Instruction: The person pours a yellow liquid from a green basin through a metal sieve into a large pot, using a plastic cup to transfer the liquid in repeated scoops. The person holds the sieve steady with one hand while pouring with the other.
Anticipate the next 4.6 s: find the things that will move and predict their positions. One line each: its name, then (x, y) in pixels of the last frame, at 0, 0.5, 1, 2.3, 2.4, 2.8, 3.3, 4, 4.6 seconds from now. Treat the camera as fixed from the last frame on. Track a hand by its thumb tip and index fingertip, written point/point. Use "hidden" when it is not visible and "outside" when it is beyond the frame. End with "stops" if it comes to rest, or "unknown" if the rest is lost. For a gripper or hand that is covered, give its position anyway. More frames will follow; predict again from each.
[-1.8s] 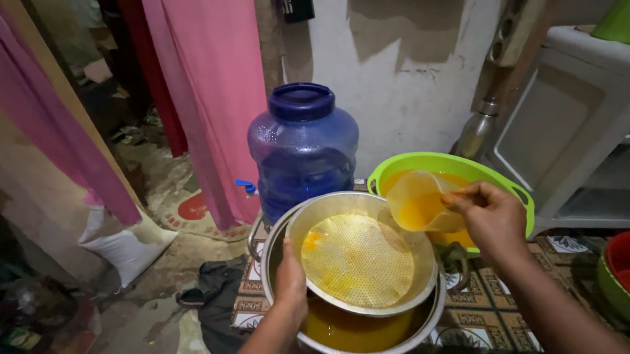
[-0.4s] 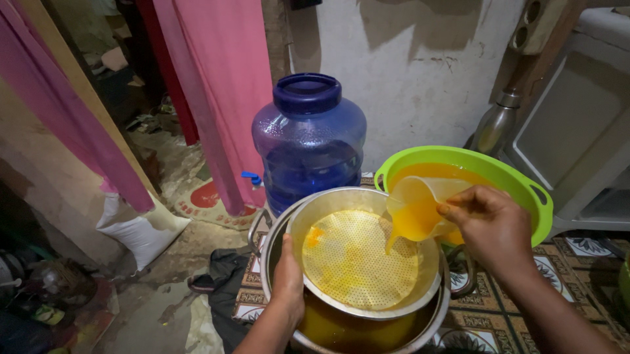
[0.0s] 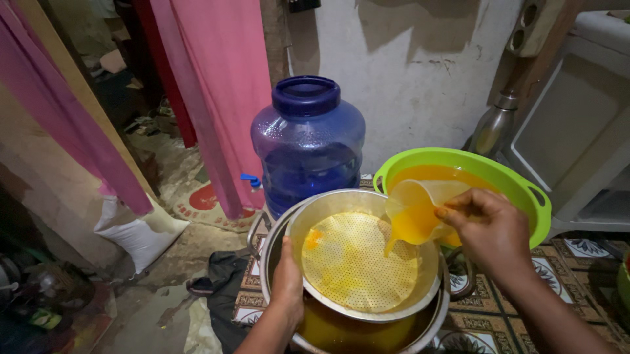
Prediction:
translucent plastic cup: (425, 211) (425, 211) (424, 212) (422, 212) (423, 213) (425, 211) (421, 212) (462, 207) (447, 220)
right hand: (442, 215)/(451, 209) (439, 217)/(448, 209) (438, 219)/(446, 214) (428, 226)/(436, 222) (429, 227)/(437, 226) (426, 235)/(433, 232) (417, 238)/(428, 238) (470, 205)/(476, 203) (454, 219)/(462, 216)

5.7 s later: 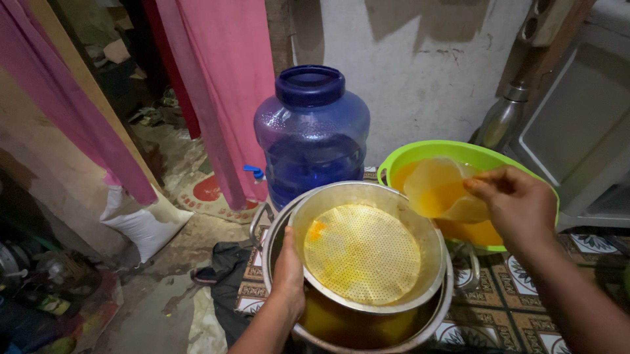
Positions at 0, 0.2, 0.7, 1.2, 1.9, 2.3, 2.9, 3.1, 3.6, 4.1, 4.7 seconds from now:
translucent plastic cup: (444, 191) (442, 193) (439, 196) (437, 197) (436, 199) (436, 200) (437, 198) (437, 197) (437, 196) (442, 188) (472, 206)
right hand: (471, 185)/(477, 183) (465, 189)/(470, 186) (460, 195)/(466, 191) (457, 198)/(464, 192) (453, 201)/(461, 196) (452, 204)/(459, 200) (450, 204)/(456, 206) (447, 207)/(452, 207) (436, 212)/(442, 214) (473, 186)/(478, 184) (469, 210)/(472, 209)

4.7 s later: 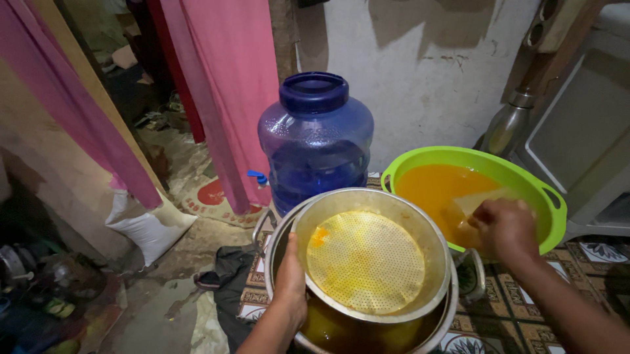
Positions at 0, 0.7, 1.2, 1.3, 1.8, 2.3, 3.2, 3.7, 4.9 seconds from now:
translucent plastic cup: (478, 214) (456, 210) (452, 196) (450, 195) (440, 199) (439, 201) (435, 203) (438, 206) (418, 197)
left hand: (291, 235)/(311, 241) (292, 235)/(311, 241) (294, 235)/(312, 239) (294, 236)/(311, 241) (295, 235)/(314, 241) (295, 236)/(313, 242) (295, 235)/(316, 241) (297, 237)/(316, 243) (318, 245)/(326, 242)
right hand: (475, 219)/(478, 217) (481, 208)/(487, 207) (486, 186)/(487, 185) (481, 188)/(483, 186) (466, 197)/(471, 194) (462, 200)/(466, 196) (453, 203)/(461, 198) (452, 207)/(463, 200) (414, 231)/(416, 223)

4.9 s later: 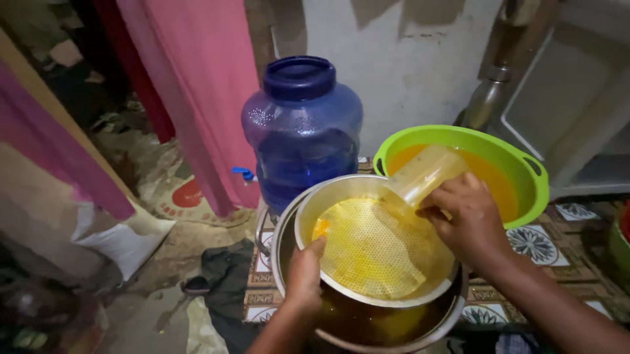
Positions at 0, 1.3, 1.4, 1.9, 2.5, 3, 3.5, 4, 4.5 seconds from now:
round metal sieve: (376, 241) (359, 240) (361, 241) (365, 239) (378, 236) (383, 245) (409, 207) (426, 201) (436, 196)
translucent plastic cup: (423, 179) (559, 192) (534, 187) (474, 195) (465, 188) (475, 198) hidden hidden hidden
left hand: (322, 238)/(327, 233) (303, 224)/(310, 205) (305, 226)/(311, 208) (305, 223)/(308, 206) (316, 224)/(319, 216) (323, 231)/(329, 222) (350, 190)/(357, 185) (362, 172)/(362, 182) (371, 175)/(376, 176)
right hand: (423, 214)/(425, 205) outside/(619, 231) (583, 213)/(573, 208) (508, 208)/(503, 198) (487, 195)/(495, 195) (501, 229)/(508, 230) (492, 211)/(496, 215) (507, 202)/(519, 206) (518, 203)/(526, 208)

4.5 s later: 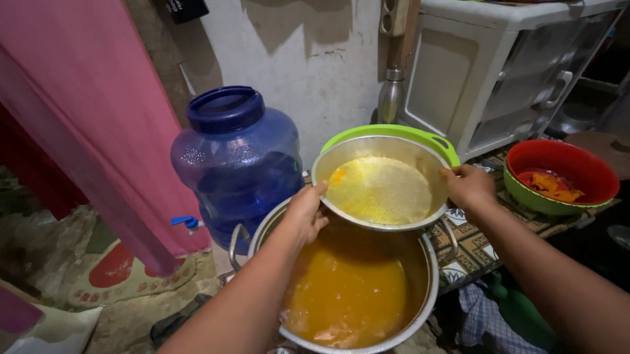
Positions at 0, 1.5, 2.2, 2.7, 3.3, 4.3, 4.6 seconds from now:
round metal sieve: (382, 184) (335, 180) stops
left hand: (325, 182)/(327, 182) (248, 262)/(259, 213) (196, 278)/(216, 225) (162, 258)/(190, 234) (132, 237)/(157, 211) (121, 250)/(150, 227) (117, 250)/(149, 227)
right hand: (443, 170)/(449, 173) (277, 261)/(295, 224) (241, 277)/(271, 240) (223, 256)/(247, 218) (209, 232)/(225, 201) (194, 242)/(218, 215) (190, 245)/(215, 218)

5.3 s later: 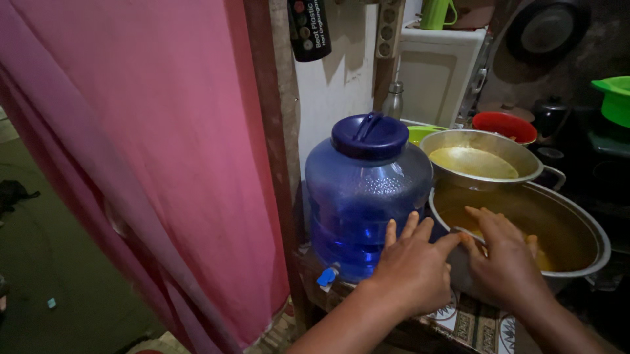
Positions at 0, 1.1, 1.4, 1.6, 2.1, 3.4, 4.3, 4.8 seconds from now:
left hand: (446, 272)/(457, 231) (447, 274)/(450, 239) (458, 252)/(444, 247) (453, 242)/(444, 243) (450, 238)/(453, 244) (548, 245)/(534, 231) (547, 200)/(521, 178) (485, 176)/(464, 185)
right hand: (463, 238)/(469, 210) (458, 246)/(469, 212) (456, 249)/(471, 212) (454, 248)/(473, 214) (453, 247)/(476, 216) (594, 262)/(593, 232) (591, 205)/(590, 184) (588, 171)/(579, 158)

